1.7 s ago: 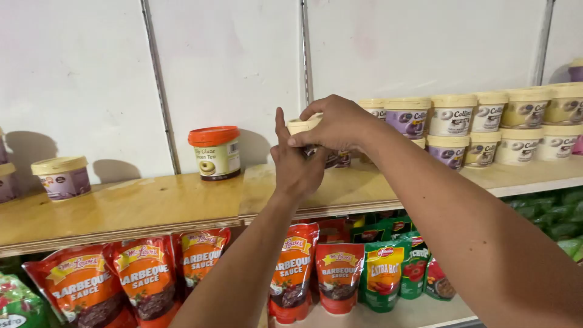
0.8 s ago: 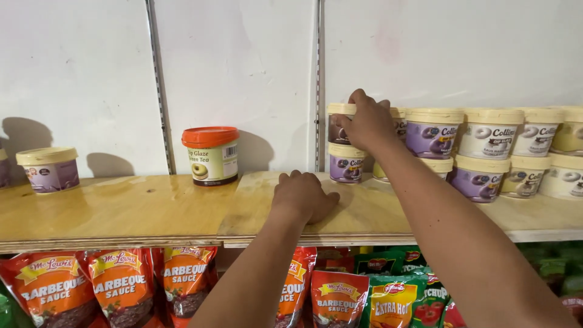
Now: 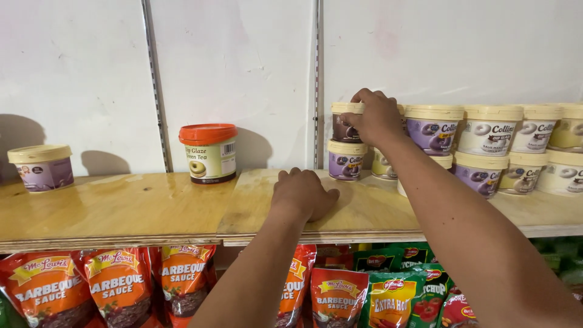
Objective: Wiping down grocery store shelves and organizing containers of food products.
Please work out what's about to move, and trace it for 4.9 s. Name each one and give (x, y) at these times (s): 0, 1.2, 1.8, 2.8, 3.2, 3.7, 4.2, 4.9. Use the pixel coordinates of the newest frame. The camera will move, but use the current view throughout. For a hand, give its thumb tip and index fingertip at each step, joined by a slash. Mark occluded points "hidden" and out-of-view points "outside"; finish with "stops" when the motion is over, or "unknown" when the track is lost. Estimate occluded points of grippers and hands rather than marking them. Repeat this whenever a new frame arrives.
small brown Collins tub: (346, 122) (359, 120) stops
pink-purple cleaning cloth: hidden hidden (172, 194) (170, 198) (203, 153) (303, 145) (385, 161) (388, 122)
wide purple Collins tub: (43, 168) (43, 168) (43, 168) (101, 176) (152, 175) (278, 172) (369, 182) (390, 182)
left hand: (337, 194)/(309, 186) (258, 137)/(263, 141) (68, 168)/(33, 130) (117, 178)/(87, 167) (217, 193)/(206, 146) (307, 194)/(270, 126) (385, 188)/(338, 156) (399, 189)/(346, 136)
right hand: (343, 120)/(356, 105) (271, 144)/(262, 147) (163, 203)/(171, 185) (169, 177)/(181, 173) (197, 144)/(215, 127) (295, 125)/(289, 134) (372, 148)/(377, 154) (387, 126)/(377, 121)

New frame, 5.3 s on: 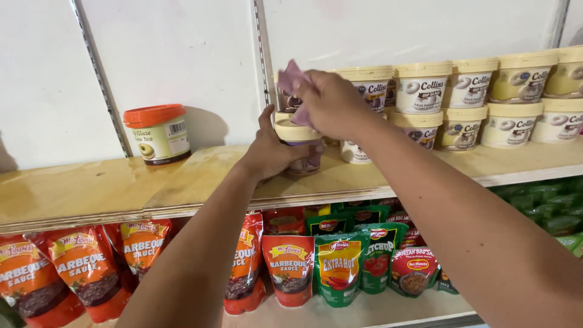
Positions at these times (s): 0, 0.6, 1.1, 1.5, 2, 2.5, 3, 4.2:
pink-purple cleaning cloth: (295, 89) (280, 122) (294, 110) (313, 109) (320, 82) (211, 126) (17, 178) (49, 183)
wide purple Collins tub: (300, 146) (294, 150) (301, 149) (305, 142) (304, 140) (330, 145) stops
left hand: (314, 149)/(270, 107) (308, 151)/(271, 117) (308, 153)/(274, 112) (320, 155)/(307, 136) (319, 167)/(304, 147) (254, 173)/(238, 181) outside outside
right hand: (296, 83)/(291, 94) (285, 122)/(294, 132) (292, 96)/(292, 113) (317, 91)/(322, 98) (326, 70)/(332, 77) (219, 128)/(212, 115) (8, 169)/(23, 153) (18, 198)/(59, 183)

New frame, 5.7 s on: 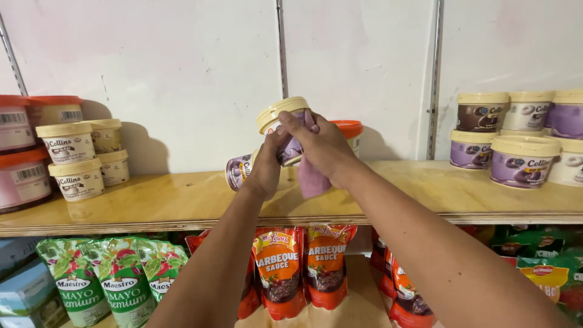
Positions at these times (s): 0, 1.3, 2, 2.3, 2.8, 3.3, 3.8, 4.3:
pink-purple cleaning cloth: (312, 173) outside outside outside outside (529, 135) (364, 145) (277, 154)
wide purple Collins tub: (287, 130) (521, 103) (512, 113) (514, 116) (512, 114) (540, 108) stops
small purple Collins tub: (240, 171) (240, 171) (240, 171) (240, 171) (240, 171) (240, 171) (255, 170) (282, 163)
left hand: (283, 128)/(304, 131) (579, 122)/(531, 116) (567, 133)/(513, 119) (573, 140)/(518, 121) (577, 131)/(524, 126) (351, 134)/(320, 115) (272, 193)/(247, 151) (300, 170)/(287, 154)
right hand: (293, 107)/(288, 120) (570, 85)/(569, 82) (582, 92)/(564, 91) outside/(569, 92) outside (517, 69)/(506, 74) (360, 91)/(352, 97) (262, 140)/(276, 136)

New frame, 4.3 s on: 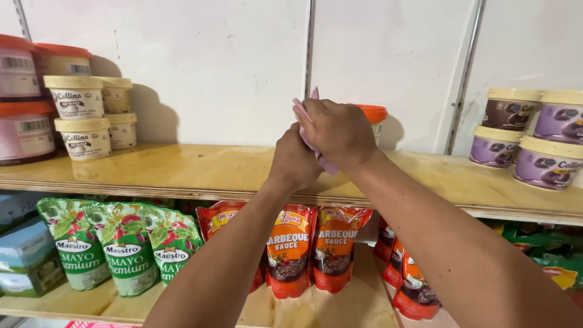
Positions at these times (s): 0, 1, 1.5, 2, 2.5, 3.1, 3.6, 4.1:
pink-purple cleaning cloth: (312, 132) (374, 117) (420, 172) (419, 168) (419, 171) (403, 169) (324, 174) (310, 183)
small purple Collins tub: (303, 144) (399, 129) (453, 153) (447, 143) (447, 143) (451, 146) stops
small white Collins tub: (76, 97) (76, 97) (76, 97) (76, 97) (76, 97) (76, 97) (76, 97) (88, 93)
small white Collins tub: (85, 138) (85, 138) (85, 138) (85, 138) (85, 138) (85, 138) (85, 138) (102, 134)
left hand: (333, 152)/(319, 134) (429, 135)/(407, 121) (422, 171)/(388, 175) (409, 163)/(384, 173) (405, 166)/(385, 169) (384, 138)/(367, 131) (220, 141)/(189, 117) (125, 126)/(55, 107)
right hand: (299, 115)/(312, 113) (392, 125)/(410, 113) (458, 154)/(476, 136) (458, 143)/(463, 127) (465, 141)/(469, 128) (408, 155)/(402, 126) (311, 176)/(317, 155) (279, 161)/(294, 163)

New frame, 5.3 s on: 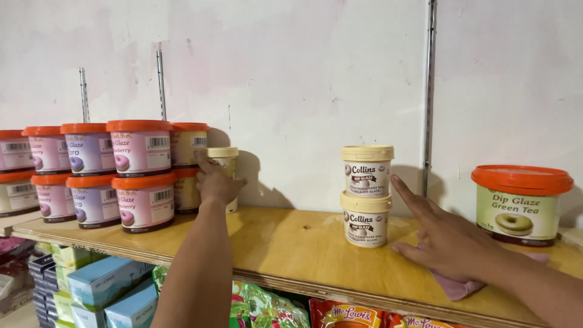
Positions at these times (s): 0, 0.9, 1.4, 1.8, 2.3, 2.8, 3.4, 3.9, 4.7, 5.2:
pink-purple cleaning cloth: (458, 284) (458, 284) (448, 285) (536, 222) outside outside outside outside hidden hidden
yellow Collins tub: (222, 162) (255, 166) (297, 182) (423, 184) (564, 182) outside outside outside outside outside
wide white Collins tub: (229, 198) (258, 206) (305, 247) (449, 271) stops
left hand: (247, 181)/(194, 155) (271, 198)/(262, 192) (321, 238)/(301, 206) (479, 226)/(422, 207) outside outside outside outside outside outside
right hand: (395, 251)/(396, 176) (387, 251)/(399, 198) (444, 283)/(441, 263) (557, 214)/(549, 205) outside outside outside outside outside outside

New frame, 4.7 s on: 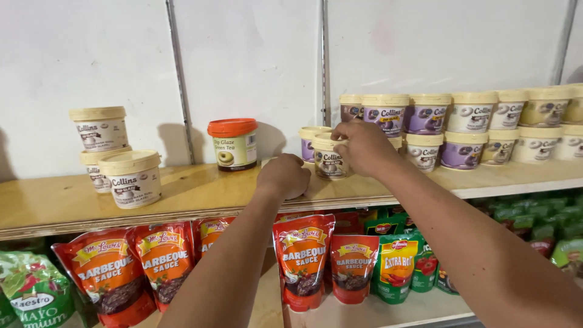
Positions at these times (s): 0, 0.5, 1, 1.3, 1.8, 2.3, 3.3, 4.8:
pink-purple cleaning cloth: hidden hidden (264, 161) (182, 121) (123, 138) (262, 130) (360, 134) (221, 154)
wide white Collins tub: (133, 179) (133, 179) (133, 179) (133, 179) (120, 151) (210, 140) (321, 110) (325, 113)
left hand: (305, 173)/(301, 174) (321, 182)/(310, 171) (247, 116)/(242, 112) (149, 159)/(69, 144) (151, 168)/(123, 156) (228, 161)/(198, 121) (335, 127)/(304, 101) (146, 129)/(75, 98)
right hand: (336, 149)/(336, 139) (348, 149)/(342, 140) (268, 162)/(246, 144) (172, 122)/(187, 100) (94, 156)/(128, 136) (222, 75)/(238, 87) (327, 106)/(329, 91) (209, 160)/(212, 145)

